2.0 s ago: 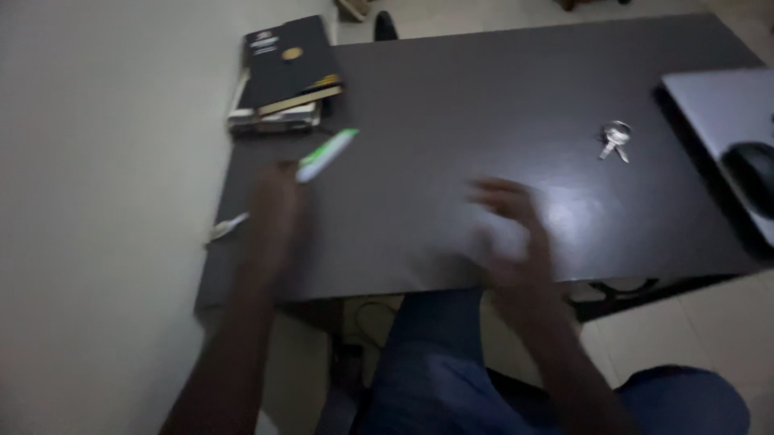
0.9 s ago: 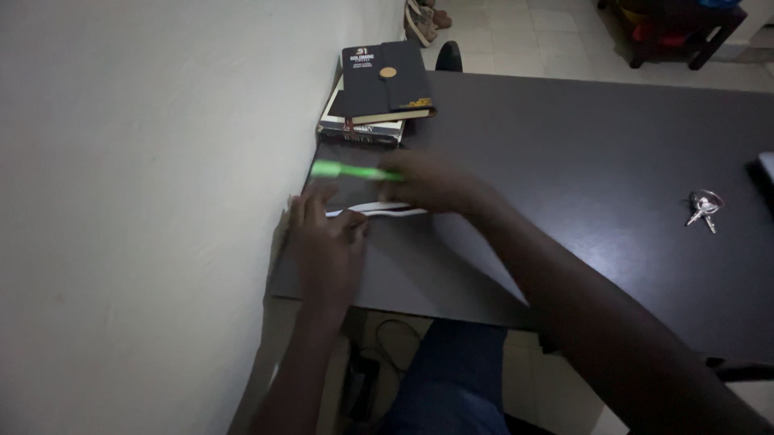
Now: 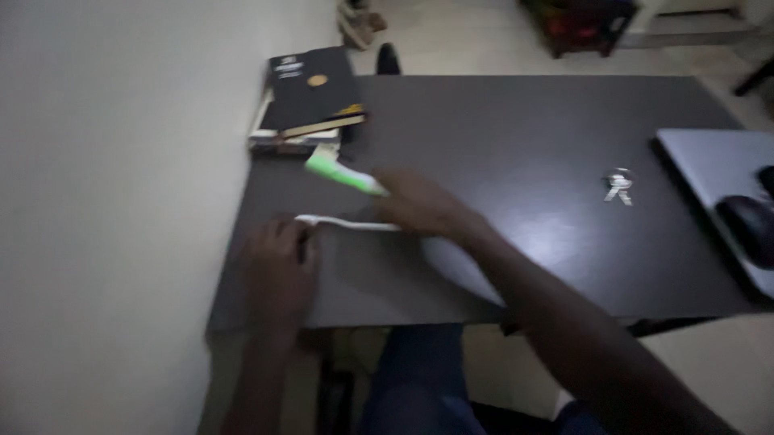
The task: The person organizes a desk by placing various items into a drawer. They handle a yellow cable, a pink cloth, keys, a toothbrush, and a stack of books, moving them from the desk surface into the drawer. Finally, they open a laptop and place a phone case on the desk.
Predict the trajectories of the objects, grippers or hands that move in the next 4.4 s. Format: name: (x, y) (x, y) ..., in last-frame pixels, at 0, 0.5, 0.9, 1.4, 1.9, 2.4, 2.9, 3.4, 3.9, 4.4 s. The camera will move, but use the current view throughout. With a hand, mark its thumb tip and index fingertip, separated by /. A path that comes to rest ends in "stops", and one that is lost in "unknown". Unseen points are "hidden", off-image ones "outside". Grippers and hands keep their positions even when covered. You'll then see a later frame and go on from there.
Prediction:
green and white toothbrush: (373, 187) (410, 212) (686, 369) (712, 417) outside (700, 420) hidden hidden hidden hidden
white toothbrush: (356, 225) (412, 210) (697, 353) (734, 413) outside (709, 415) hidden hidden hidden hidden
dark desk drawer with small clutter: hidden hidden (639, 320) (633, 316) (631, 337) (636, 373) (662, 385) (666, 388) (652, 368) hidden
left hand: (310, 245)/(307, 231) (325, 229)/(317, 222) (585, 357)/(585, 353) (644, 364)/(646, 323) (693, 406)/(704, 434) outside outside outside outside (477, 196)/(489, 186)
right hand: (368, 205)/(375, 194) (414, 227)/(406, 229) (660, 365)/(658, 357) (695, 406)/(684, 392) (751, 422)/(730, 405) (683, 411)/(666, 412) (587, 348)/(599, 329) (707, 386)/(723, 386) (707, 406)/(676, 403) (693, 335)/(679, 324)

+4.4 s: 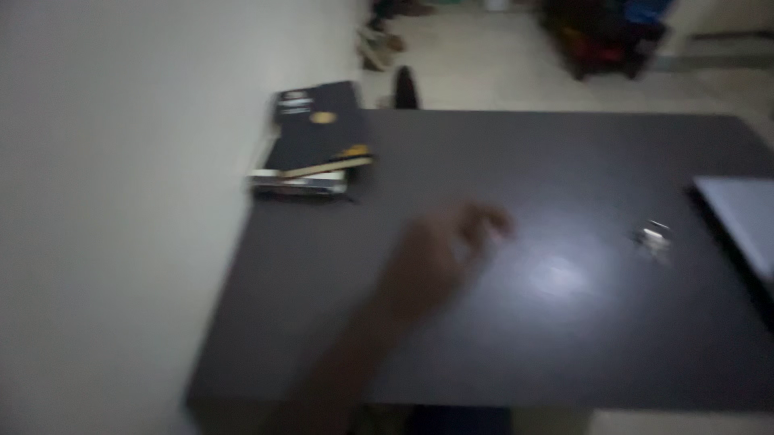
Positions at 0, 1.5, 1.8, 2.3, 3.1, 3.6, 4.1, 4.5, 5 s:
black notebook with gold clasp: (321, 124) (384, 128) (411, 123) (379, 134) (334, 119) (333, 176) stops
black and white boxed Bible: (298, 181) (334, 187) (343, 174) (334, 184) (325, 238) (336, 175) (339, 148) (334, 141) (335, 127)
left hand: (486, 239)/(499, 228) (304, 131)/(301, 139) (328, 168)/(282, 157) (307, 165)/(312, 170) (283, 242)/(293, 236) (294, 160)/(290, 138) (288, 149)/(309, 138) (296, 158)/(304, 143) (309, 180)/(282, 161)
right hand: (730, 405)/(714, 388) (418, 150)/(423, 148) (442, 154)/(426, 157) (416, 151)/(403, 156) (351, 126)/(365, 135) (375, 136)/(350, 156) (356, 158)/(361, 150) (349, 151)/(350, 146) (350, 130)/(356, 119)

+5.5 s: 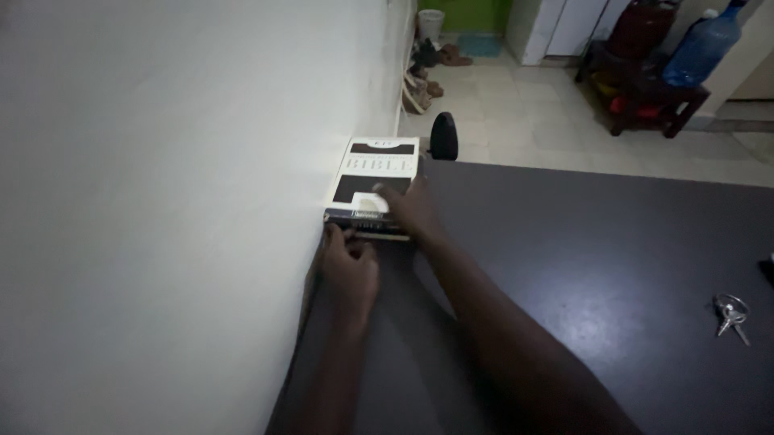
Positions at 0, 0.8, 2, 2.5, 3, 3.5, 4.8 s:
keys on a ring: (730, 317) (730, 317) (637, 335) outside outside outside outside
left hand: (366, 243)/(342, 222) (445, 271)/(433, 253) (691, 340)/(706, 371) outside outside outside outside
right hand: (382, 190)/(398, 182) (758, 388)/(724, 351) outside outside outside outside outside

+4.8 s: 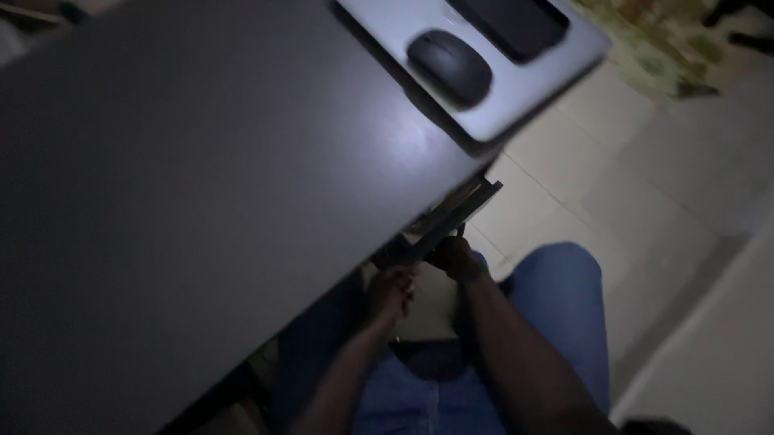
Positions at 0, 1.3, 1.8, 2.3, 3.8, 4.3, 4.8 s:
keys on a ring: (408, 290) (438, 337) hidden hidden hidden hidden hidden
silver HP laptop: (472, 36) (472, 36) (472, 36) (472, 36) (472, 36) (490, 53) (432, 75)
black wireless mouse: (449, 68) (449, 68) (449, 68) (449, 68) (431, 71) (619, 47) (557, 39)
black phone case: (510, 22) (510, 22) (510, 22) (510, 22) (510, 22) (510, 22) (451, 43)
left hand: (406, 276)/(418, 276) (436, 322)/(439, 326) (443, 261)/(445, 259) (430, 285)/(439, 271) (350, 23)/(336, 19) outside (313, 21)/(303, 65)
right hand: (424, 249)/(423, 238) (533, 228)/(518, 231) (535, 235)/(520, 239) (535, 230)/(512, 231) (414, 78)/(423, 6) (569, 56)/(623, 36) (525, 59)/(528, 24)

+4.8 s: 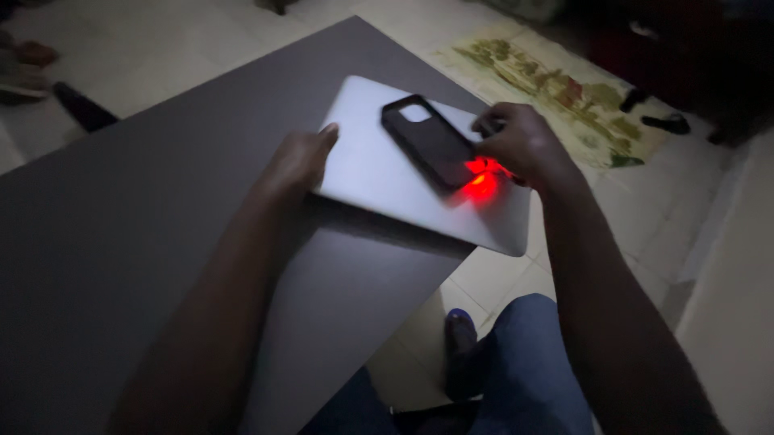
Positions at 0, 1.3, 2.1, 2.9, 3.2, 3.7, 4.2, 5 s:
silver HP laptop: (417, 164) (175, 226) (176, 232) (169, 232) (168, 233) (166, 230) (170, 229) (171, 217)
black wireless mouse: (496, 143) (351, 152) (378, 183) (375, 151) (372, 153) (361, 163) stops
black phone case: (431, 143) (383, 129) (375, 120) stops
left hand: (335, 130)/(323, 156) (62, 275)/(103, 291) (88, 279)/(92, 284) (80, 280)/(87, 292) (95, 279)/(80, 303) (169, 293)/(34, 305) (193, 313)/(57, 296) (123, 303)/(42, 279)
right hand: (478, 154)/(478, 133) (353, 165)/(351, 139) (390, 139)/(390, 118) (383, 160)/(392, 122) (381, 161)/(387, 123) (200, 150)/(213, 137) (206, 143)/(223, 139) (244, 136)/(249, 132)

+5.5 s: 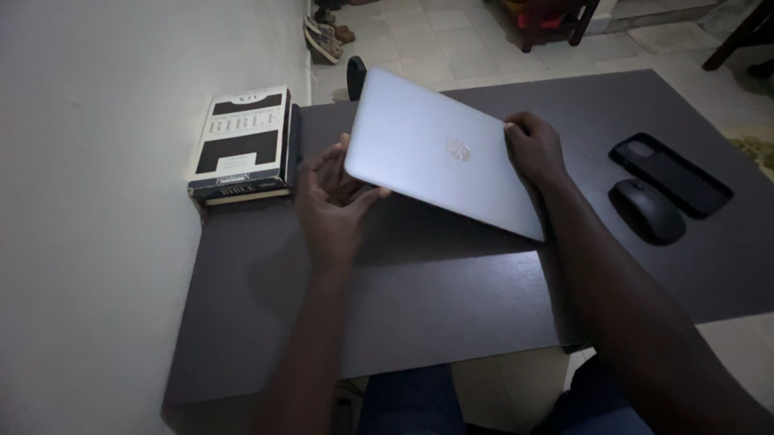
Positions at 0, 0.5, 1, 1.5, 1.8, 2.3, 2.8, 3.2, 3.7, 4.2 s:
silver HP laptop: (447, 155) (449, 157) (454, 167) (452, 170) (448, 189) (463, 185) (457, 186) (459, 190) (425, 137) (422, 130)
left hand: (381, 186)/(340, 149) (403, 177)/(336, 140) (393, 164)/(344, 143) (391, 166)/(344, 148) (376, 203)/(339, 182) (392, 215)/(349, 205) (386, 221)/(348, 209) (365, 199)/(354, 198) (386, 232)/(359, 204) (383, 226)/(355, 198)
right hand: (507, 127)/(506, 124) (501, 134)/(499, 125) (513, 129)/(500, 149) (514, 137)/(502, 149) (539, 175)/(550, 160) (528, 258)/(571, 201) (533, 246)/(564, 196) (554, 196)/(565, 170) outside (489, 14)/(495, 15)

